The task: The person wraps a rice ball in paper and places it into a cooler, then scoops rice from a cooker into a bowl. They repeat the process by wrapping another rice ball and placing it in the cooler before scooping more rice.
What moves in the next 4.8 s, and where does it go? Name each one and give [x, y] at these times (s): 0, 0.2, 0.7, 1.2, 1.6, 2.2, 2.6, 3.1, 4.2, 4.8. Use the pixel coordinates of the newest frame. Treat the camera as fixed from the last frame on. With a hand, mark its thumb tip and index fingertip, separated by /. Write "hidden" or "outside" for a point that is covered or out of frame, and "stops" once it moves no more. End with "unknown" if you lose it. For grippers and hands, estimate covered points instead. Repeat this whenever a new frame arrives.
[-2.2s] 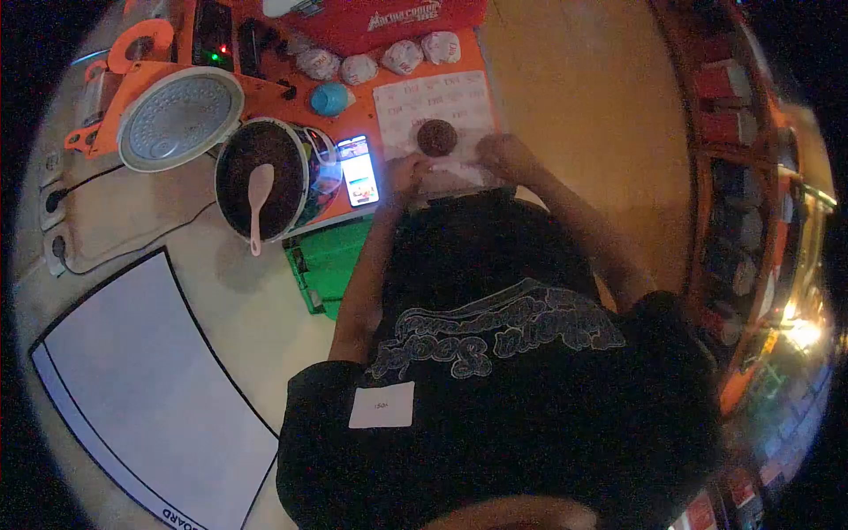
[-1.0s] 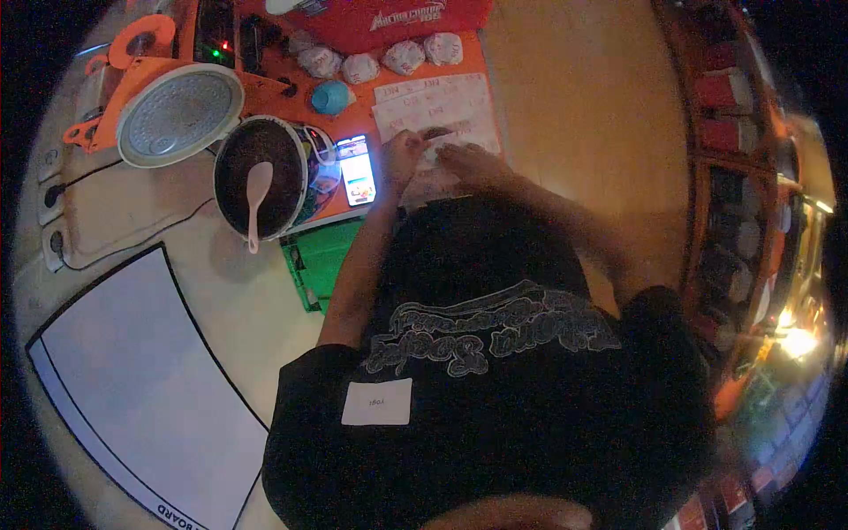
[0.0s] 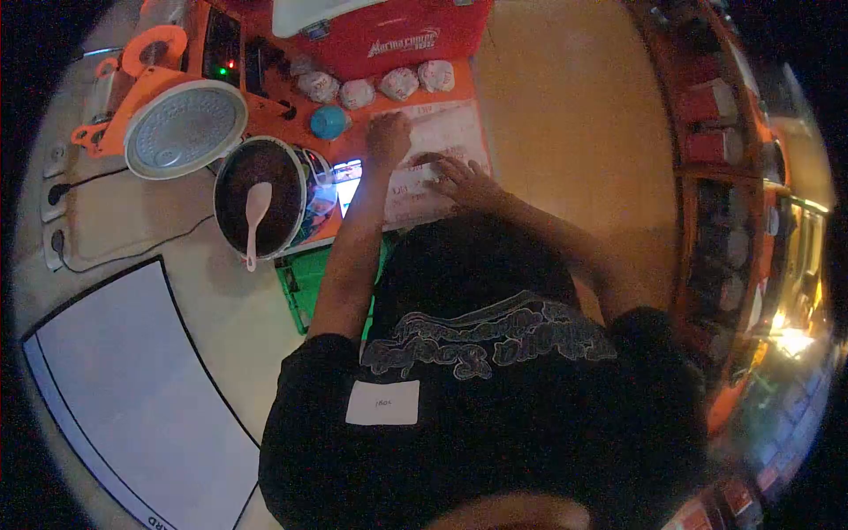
left hand: [407, 127]/[401, 120] [417, 171]/[414, 166] [419, 195]/[419, 190] [416, 198]/[416, 195] [378, 189]/[375, 194] [418, 198]/[418, 193] [419, 194]/[415, 188] [416, 174]/[402, 170] [414, 184]/[408, 181] [417, 180]/[404, 168]
right hand: [449, 203]/[431, 180] [451, 207]/[431, 184] [467, 149]/[461, 140] [427, 181]/[424, 173] [441, 182]/[435, 175] [448, 189]/[447, 177] [454, 175]/[451, 169] [443, 153]/[447, 144] [439, 161]/[450, 150] [430, 158]/[424, 140]

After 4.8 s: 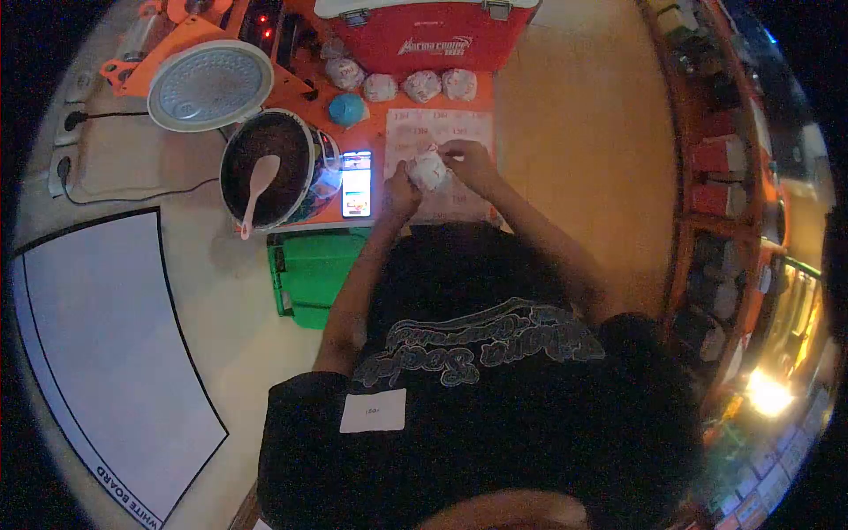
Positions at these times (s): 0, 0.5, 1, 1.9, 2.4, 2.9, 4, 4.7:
rice ball with printed paper wrapper: [427, 170] [437, 170] [434, 166] outside [383, 6] [382, 11] [382, 11] hidden
pale pink rice paddle: [260, 182] [260, 182] [260, 182] [260, 182] [260, 182] [260, 182] [262, 179] [216, 194]
left hand: [423, 180]/[412, 167] [411, 170]/[407, 168] [412, 161]/[381, 131] [378, 164]/[378, 166] [383, 143]/[382, 140] [391, 154]/[391, 147] [257, 197]/[245, 194] [202, 204]/[199, 195]
right hand: [439, 161]/[437, 143] [438, 142]/[417, 146] [437, 131]/[413, 137] outside outside/[379, 4] [424, 8]/[428, 12] [386, 77]/[387, 75] [331, 99]/[329, 96]

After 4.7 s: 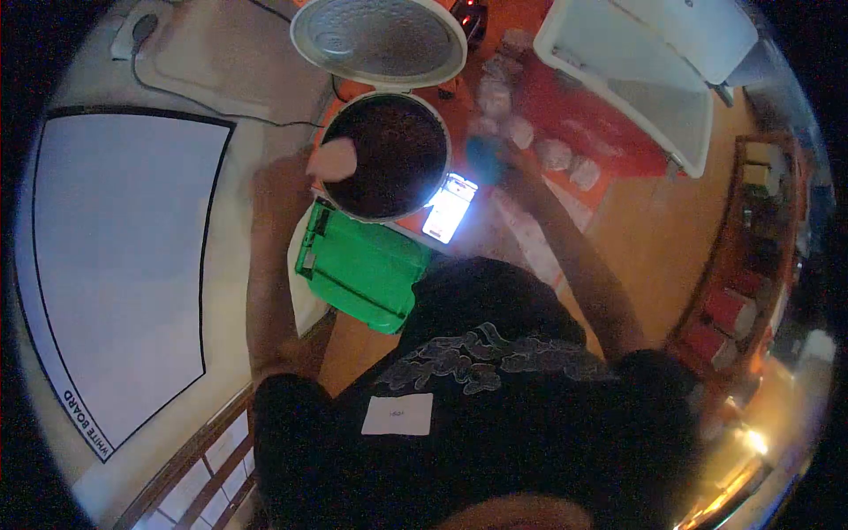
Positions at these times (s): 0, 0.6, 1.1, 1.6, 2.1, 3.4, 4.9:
pale pink rice paddle: [329, 162] [382, 147] [381, 154] [394, 157] [351, 142] [368, 151] [369, 156]
small blue bowl: [484, 159] [448, 218] [443, 221] [449, 217] [456, 210] [459, 187] [384, 159]
left hand: [312, 169]/[311, 155] [375, 169]/[371, 169] [375, 178]/[373, 173] [386, 184]/[383, 177] [337, 145]/[331, 136] [371, 154]/[369, 150] [354, 147]/[343, 139]
right hand: [501, 145]/[493, 132] [451, 232]/[447, 191] [449, 236]/[439, 202] [457, 230]/[445, 195] [463, 222]/[451, 190] [470, 182]/[464, 158] [386, 134]/[371, 138]

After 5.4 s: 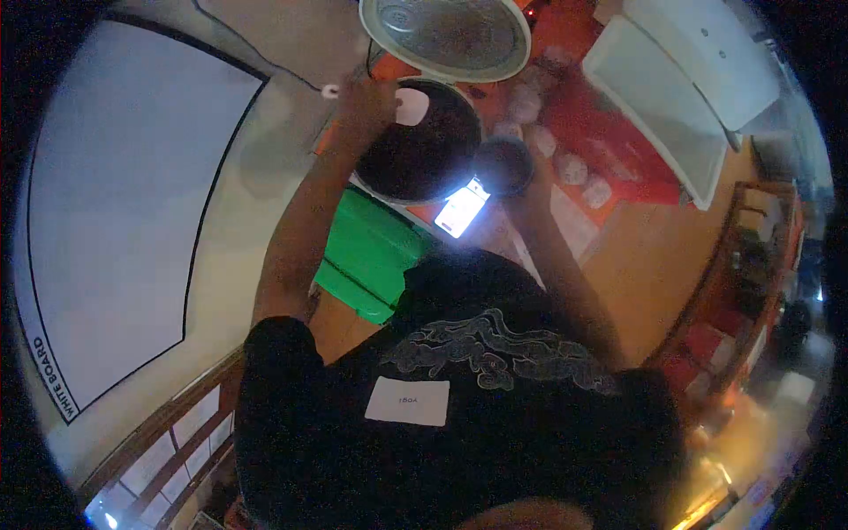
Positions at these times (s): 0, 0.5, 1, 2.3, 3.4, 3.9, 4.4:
pale pink rice paddle: [404, 106] [436, 133] [428, 143] [419, 138] [433, 138] [434, 135] [382, 123]
small blue bowl: [502, 166] [484, 182] [491, 180] [431, 136] [435, 129] [445, 130] [467, 132]
left hand: [399, 101]/[392, 90] [433, 132]/[425, 123] [437, 148]/[427, 144] [398, 168]/[401, 142] [425, 168]/[420, 155] [421, 161]/[423, 150] [370, 144]/[368, 132]
right hand: [531, 146]/[502, 145] [506, 158]/[482, 157] [513, 161]/[489, 161] [444, 119]/[428, 112] [446, 112]/[436, 108] [466, 100]/[443, 96] [481, 104]/[467, 100]

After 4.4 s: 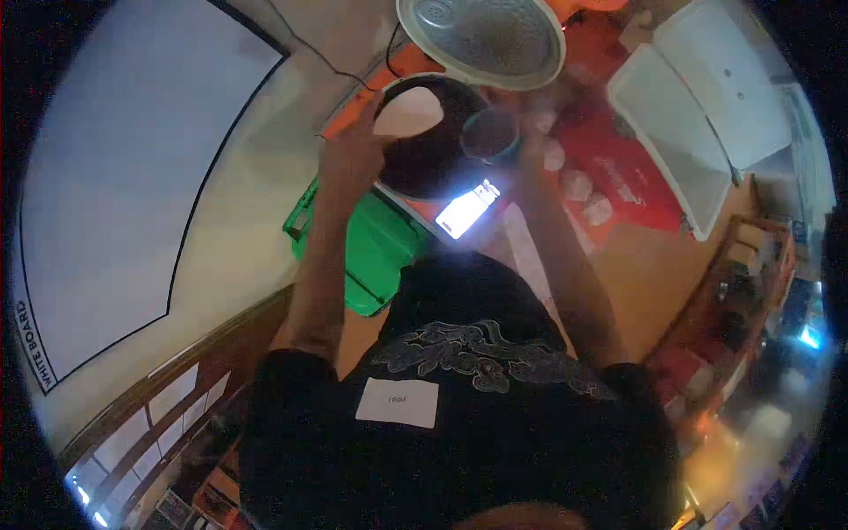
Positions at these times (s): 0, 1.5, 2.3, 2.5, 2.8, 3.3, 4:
pale pink rice paddle: [404, 115] [447, 143] [425, 117] [414, 114] [442, 148] [417, 121] [420, 120]
small blue bowl: [489, 136] [511, 188] [449, 123] [455, 124] [456, 138] [445, 138] [440, 130]
left hand: [389, 134]/[388, 122] [433, 151]/[439, 132] [412, 160]/[422, 126] [390, 145]/[386, 115] [429, 176]/[428, 157] [398, 135]/[405, 132] [403, 141]/[407, 134]
right hand: [508, 111]/[493, 105] [536, 165]/[507, 163] [464, 109]/[454, 97] [459, 118]/[459, 100] [469, 109]/[454, 102] [446, 117]/[441, 113] [453, 108]/[445, 105]

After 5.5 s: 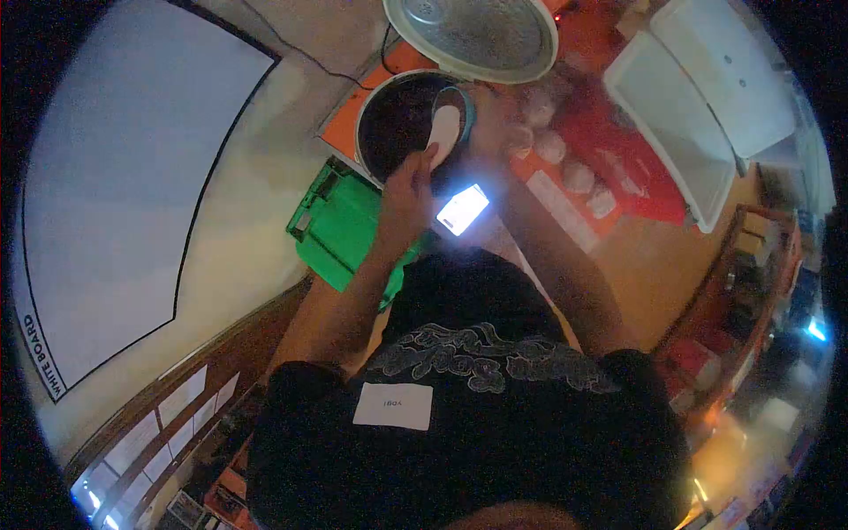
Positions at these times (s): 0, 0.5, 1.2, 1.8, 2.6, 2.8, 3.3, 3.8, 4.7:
pale pink rice paddle: [443, 135] [442, 125] [434, 138] [433, 130] [434, 138] [442, 130] [429, 146] [432, 153] [432, 153]
small blue bowl: [453, 115] [448, 118] [449, 139] [455, 127] [457, 131] [452, 124] [547, 206] [547, 247] [545, 259]
left hand: [429, 161]/[432, 144] [415, 153]/[423, 146] [413, 165]/[423, 149] [414, 160]/[419, 149] [397, 160]/[414, 149] [418, 160]/[429, 144] [424, 150]/[411, 124] [518, 259]/[542, 226] [538, 270]/[560, 246]
right hand: [459, 104]/[454, 94] [466, 95]/[448, 93] [453, 114]/[437, 116] [469, 99]/[449, 99] [461, 104]/[448, 107] [471, 93]/[446, 90] [578, 188]/[545, 178] [543, 246]/[559, 235] [526, 276]/[567, 260]

